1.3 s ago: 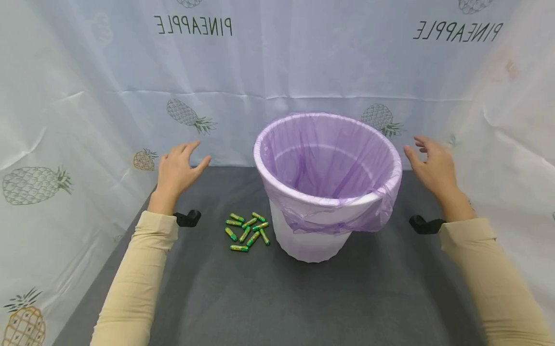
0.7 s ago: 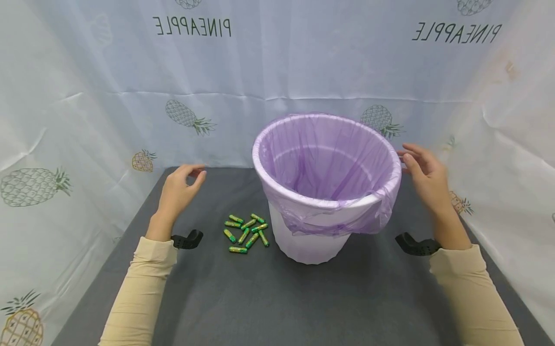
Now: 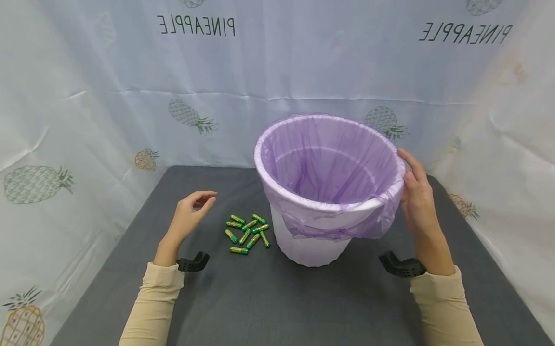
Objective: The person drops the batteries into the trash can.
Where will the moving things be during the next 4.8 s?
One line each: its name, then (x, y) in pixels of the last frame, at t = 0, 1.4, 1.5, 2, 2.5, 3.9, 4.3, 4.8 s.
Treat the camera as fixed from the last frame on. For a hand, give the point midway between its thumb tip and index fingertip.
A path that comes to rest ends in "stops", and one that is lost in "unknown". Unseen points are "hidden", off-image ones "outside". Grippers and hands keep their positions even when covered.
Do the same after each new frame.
green and yellow battery: (231, 235) (231, 234) (231, 234) (230, 234) (225, 227) (234, 189) (235, 180) (238, 170)
left hand: (212, 199) (231, 236) (231, 236) (228, 238) (223, 231) (231, 191) (233, 182) (236, 172)

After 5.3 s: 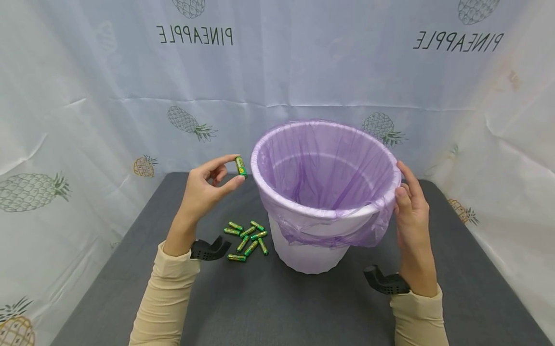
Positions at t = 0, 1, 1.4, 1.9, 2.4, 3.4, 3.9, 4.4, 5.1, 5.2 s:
white trash can with purple liner: (321, 196) (321, 197) (321, 196) (321, 196) (321, 197) (318, 193) (313, 186) stops
green and yellow battery: (241, 166) (259, 164) (268, 177) hidden hidden hidden hidden hidden hidden hidden
left hand: (238, 169) (258, 166) (262, 167) (255, 170) (241, 177) (224, 200) (223, 209) (221, 221) (224, 229) (224, 230)
right hand: (401, 174) (401, 174) (402, 174) (401, 174) (402, 173) (391, 169) (381, 157) (388, 158) (389, 165) (389, 166)

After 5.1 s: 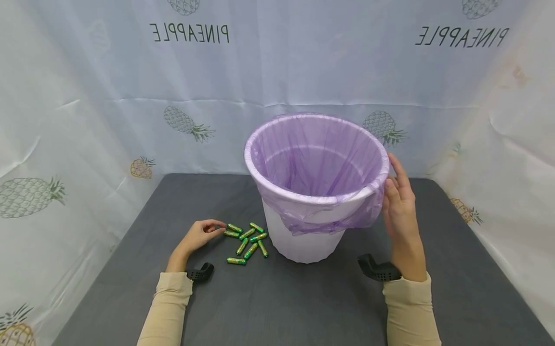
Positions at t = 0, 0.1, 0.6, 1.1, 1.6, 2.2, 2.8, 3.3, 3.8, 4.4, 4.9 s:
green and yellow battery: (232, 234) (232, 234) (231, 234) (231, 234) (231, 234) (230, 226) (230, 215) (231, 203) (232, 193) (231, 180) (230, 169)
left hand: (223, 231) (223, 232) (223, 235) (224, 237) (224, 237) (223, 230) (223, 219) (223, 206) (224, 198) (221, 185) (218, 174)

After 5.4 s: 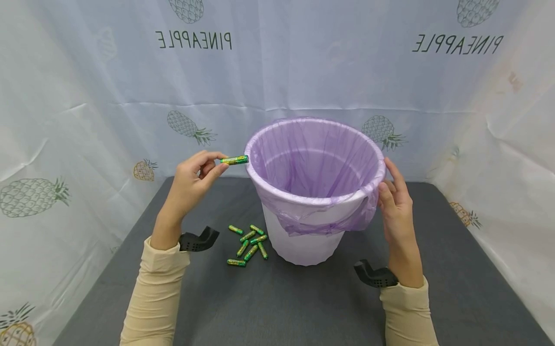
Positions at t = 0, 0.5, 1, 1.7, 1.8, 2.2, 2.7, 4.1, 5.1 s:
green and yellow battery: (235, 161) (251, 157) (258, 163) hidden hidden hidden hidden hidden hidden
left hand: (225, 166) (241, 162) (250, 163) (251, 162) (249, 163) (236, 171) (228, 183) (225, 209) (224, 220)

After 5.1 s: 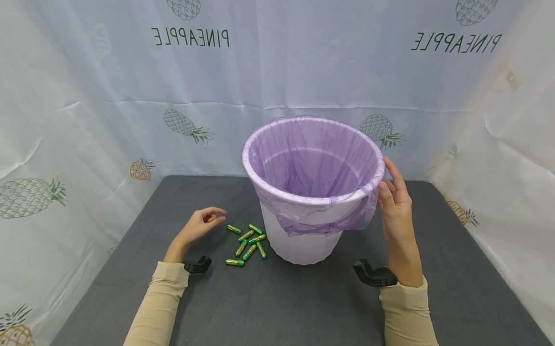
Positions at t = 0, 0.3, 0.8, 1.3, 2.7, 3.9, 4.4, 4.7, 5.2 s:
green and yellow battery: (234, 229) (234, 229) (234, 229) (235, 229) (233, 214) (229, 187) (228, 179) (228, 174) (230, 166)
left hand: (222, 219) (225, 222) (227, 227) (230, 231) (229, 218) (224, 194) (221, 186) (220, 180) (222, 172)

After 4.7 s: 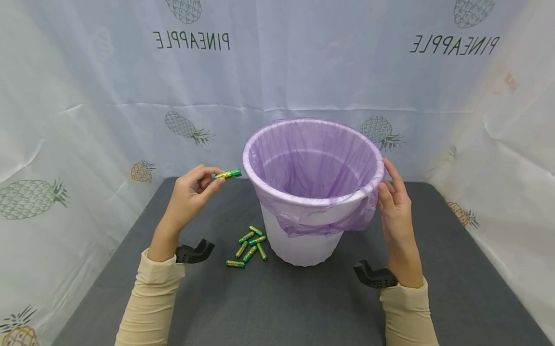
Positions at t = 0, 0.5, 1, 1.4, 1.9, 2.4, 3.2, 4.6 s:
green and yellow battery: (228, 175) (230, 167) (247, 163) (256, 164) (258, 169) hidden hidden hidden
left hand: (221, 181) (222, 173) (240, 168) (248, 167) (251, 165) (243, 171) (225, 199) (227, 234)

